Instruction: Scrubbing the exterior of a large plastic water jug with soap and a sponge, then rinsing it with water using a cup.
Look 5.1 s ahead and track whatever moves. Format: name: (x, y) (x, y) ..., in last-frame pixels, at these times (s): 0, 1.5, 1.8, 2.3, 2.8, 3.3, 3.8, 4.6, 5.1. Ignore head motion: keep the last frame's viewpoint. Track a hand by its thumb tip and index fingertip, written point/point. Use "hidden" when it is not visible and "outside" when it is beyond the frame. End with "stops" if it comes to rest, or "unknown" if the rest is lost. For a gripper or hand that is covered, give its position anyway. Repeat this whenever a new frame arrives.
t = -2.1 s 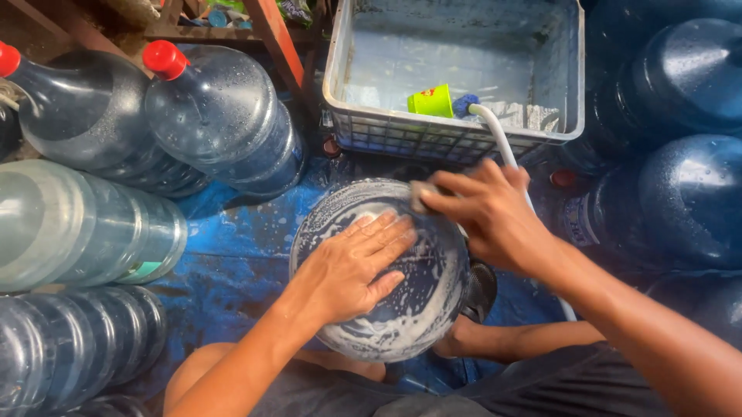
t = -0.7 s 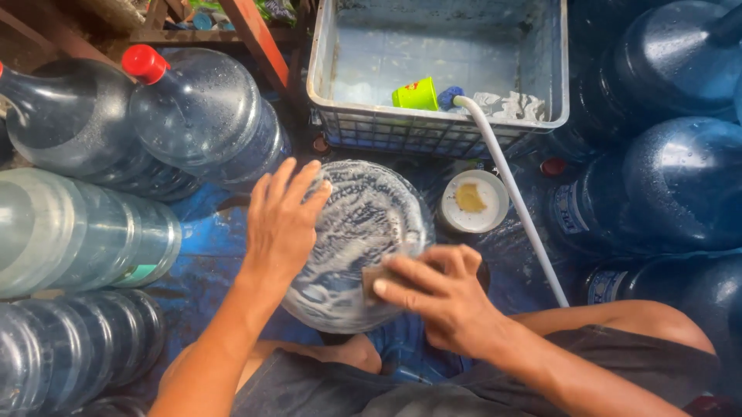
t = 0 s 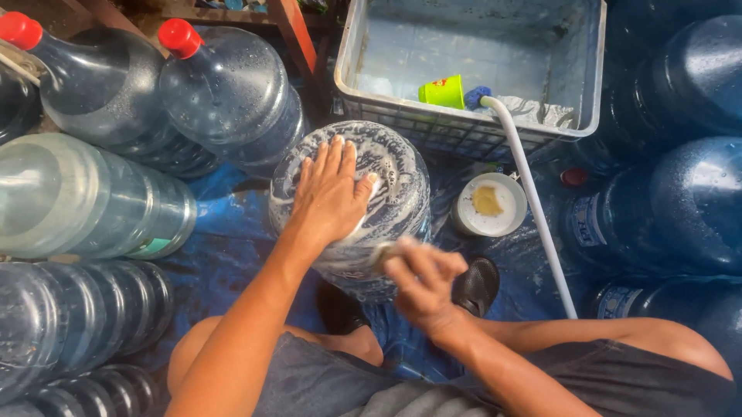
large blue plastic water jug: (351, 208) (352, 237) (353, 237) (352, 233) (360, 246) (404, 274) (368, 252) (371, 233) (348, 227)
small gray-brown scouring pad: (387, 256) (444, 234) (440, 245) (436, 234) (459, 227) (437, 208) (410, 186) (398, 233) (489, 207)
left hand: (371, 174)/(350, 147) (390, 249)/(393, 200) (387, 253)/(398, 208) (387, 248)/(400, 206) (397, 265)/(410, 224) (448, 292)/(460, 264) (393, 258)/(408, 229) (310, 188)/(305, 171) (288, 184)/(290, 168)
right hand: (402, 275)/(386, 267) (448, 255)/(462, 230) (447, 275)/(454, 248) (445, 262)/(450, 235) (466, 256)/(468, 225) (371, 191)/(330, 195) (440, 213)/(411, 178) (441, 305)/(390, 233) (498, 225)/(489, 205)

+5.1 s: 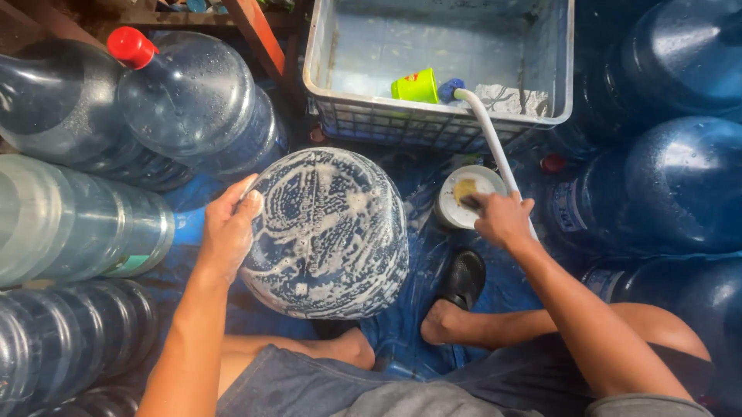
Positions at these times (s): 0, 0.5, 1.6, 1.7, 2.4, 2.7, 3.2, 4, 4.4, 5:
large blue plastic water jug: (325, 234) (318, 218) (313, 204) (317, 204) (329, 204) (325, 208) (333, 210) (364, 260) (367, 234) (373, 231)
yellow sponge: (464, 190) hidden (459, 190) (468, 198) (426, 190) (344, 243) (350, 229) (375, 208) (386, 199) (335, 219)
left hand: (258, 196)/(260, 178) (261, 183)/(256, 168) (250, 184)/(236, 166) (253, 185)/(238, 167) (269, 187)/(246, 166) (265, 196)/(240, 176) (287, 207)/(280, 180) (326, 222)/(300, 157) (324, 205)/(309, 174) (317, 193)/(310, 168)
right hand: (479, 219)/(470, 199) (457, 219)/(453, 209) (463, 214)/(462, 191) (464, 220)/(470, 219) (429, 197)/(431, 182) (346, 247)/(350, 245) (354, 234)/(346, 208) (350, 196)/(336, 170) (383, 232)/(379, 190) (328, 292)/(322, 232)

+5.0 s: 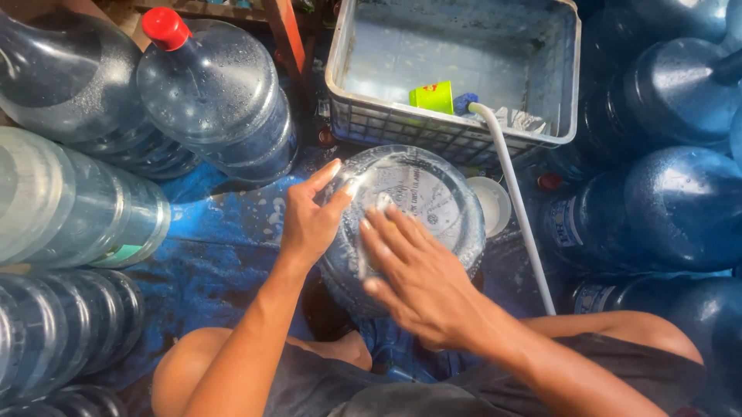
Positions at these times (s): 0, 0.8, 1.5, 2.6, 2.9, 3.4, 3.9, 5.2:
large blue plastic water jug: (400, 229) (347, 229) (343, 235) (322, 245) (320, 238) (331, 229) (311, 210) (317, 200)
yellow sponge: (380, 212) (416, 176) (410, 246) (383, 175) (379, 187) (372, 207) (365, 226) (344, 268)
left hand: (350, 187)/(340, 162) (378, 189)/(356, 153) (390, 221)/(386, 174) (348, 221)/(344, 175) (352, 206)/(349, 164) (370, 184)/(354, 147) (324, 137)/(293, 122) (325, 128)/(300, 113)
right hand: (365, 285)/(358, 225) (417, 175)/(405, 160) (399, 268)/(412, 229) (390, 177)/(359, 165) (399, 230)/(397, 198) (402, 154)/(376, 149) (333, 265)/(364, 224) (345, 289)/(344, 273)

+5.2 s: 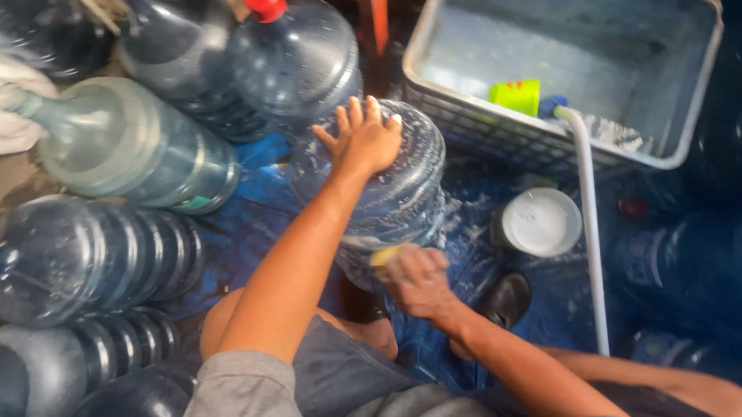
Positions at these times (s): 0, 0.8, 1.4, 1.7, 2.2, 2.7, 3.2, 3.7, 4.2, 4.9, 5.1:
large blue plastic water jug: (371, 188) (372, 201) (368, 203) (359, 204) (383, 223) (364, 212) (363, 213) (399, 227) (410, 210) (424, 201) (422, 196)
yellow sponge: (386, 258) (431, 199) (434, 198) (426, 226) (441, 193) (428, 239) (427, 264) (529, 225) (525, 218) stops
lime green plastic cup: (516, 97) (516, 97) (516, 97) (516, 97) (516, 97) (516, 97) (516, 97) (516, 97) (516, 97) (456, 70) (435, 73)
left hand: (392, 116)/(369, 99) (387, 130)/(360, 112) (402, 156)/(390, 125) (384, 170)/(385, 139) (402, 218)/(422, 184) (387, 196)/(407, 170) (381, 179)/(396, 151) (412, 232)/(421, 167) (417, 198)/(380, 143) (408, 209)/(374, 155) (404, 209)/(368, 155)
right hand: (384, 280)/(385, 263) (434, 196)/(435, 199) (437, 215)/(437, 191) (430, 241)/(439, 213) (436, 194)/(426, 190) (417, 246)/(426, 218) (425, 273)/(428, 265) (536, 229)/(539, 230) (564, 91)/(577, 71) (483, 62)/(482, 52) (446, 42)/(452, 75)

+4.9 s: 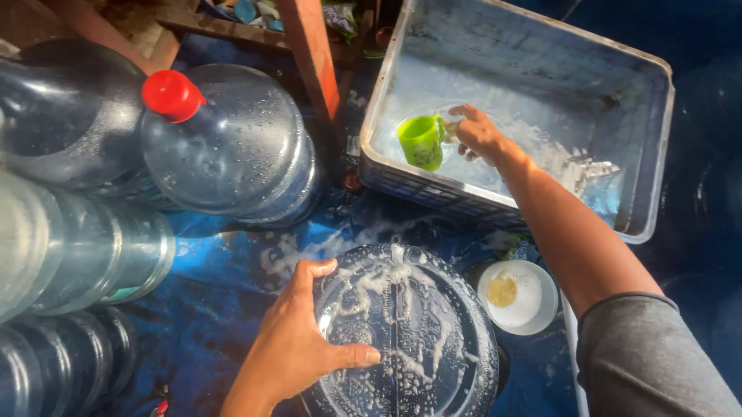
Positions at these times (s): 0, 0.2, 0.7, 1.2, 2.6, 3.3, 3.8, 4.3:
large blue plastic water jug: (397, 338) (394, 334) (398, 327) (391, 330) (382, 356) (393, 371) (410, 372) (407, 373)
lime green plastic cup: (421, 141) (397, 144) (394, 142) (446, 161) (530, 346) (479, 401) (501, 97) (409, 153)
left hand: (378, 356)/(333, 271) (373, 359)/(325, 273) (377, 356)/(326, 276) (358, 338)/(316, 283) (333, 321)/(304, 270) (324, 353)/(314, 277) (346, 367)/(339, 331) (351, 377)/(340, 334)
right hand: (450, 130)/(447, 114) (408, 109)/(415, 137) (394, 121)/(412, 132) (443, 143)/(454, 149) (533, 305)/(534, 316) (478, 395)/(493, 386) (485, 120)/(503, 119) (426, 157)/(428, 167)

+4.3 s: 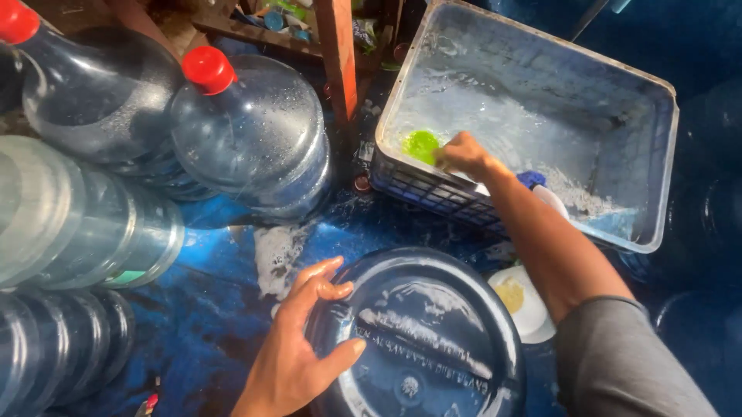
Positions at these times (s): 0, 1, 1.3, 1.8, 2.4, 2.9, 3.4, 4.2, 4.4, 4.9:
large blue plastic water jug: (415, 342) (396, 333) (394, 334) (393, 349) (394, 330) (420, 355) (406, 357) (495, 363) (497, 372) (502, 369)
lime green plastic cup: (422, 148) (474, 288) (460, 295) (557, 180) (440, 155) (513, 193) (518, 308) (538, 236) (537, 248) (592, 242)
left hand: (359, 343)/(350, 300) (337, 294)/(330, 280) (346, 304)/(338, 301) (342, 356)/(338, 302) (331, 327)/(325, 273) (355, 330)/(340, 300) (357, 329)/(344, 293) outside/(450, 402) (385, 370)/(390, 325) (336, 362)/(379, 351)
right hand: (438, 157)/(439, 167) (488, 328)/(500, 333) (472, 348)/(488, 347) (551, 208)/(571, 216) (447, 165)/(459, 162) (537, 202)/(534, 225) (532, 345)/(547, 350) (541, 260)/(556, 268) (557, 265)/(563, 280) (629, 263)/(636, 301)

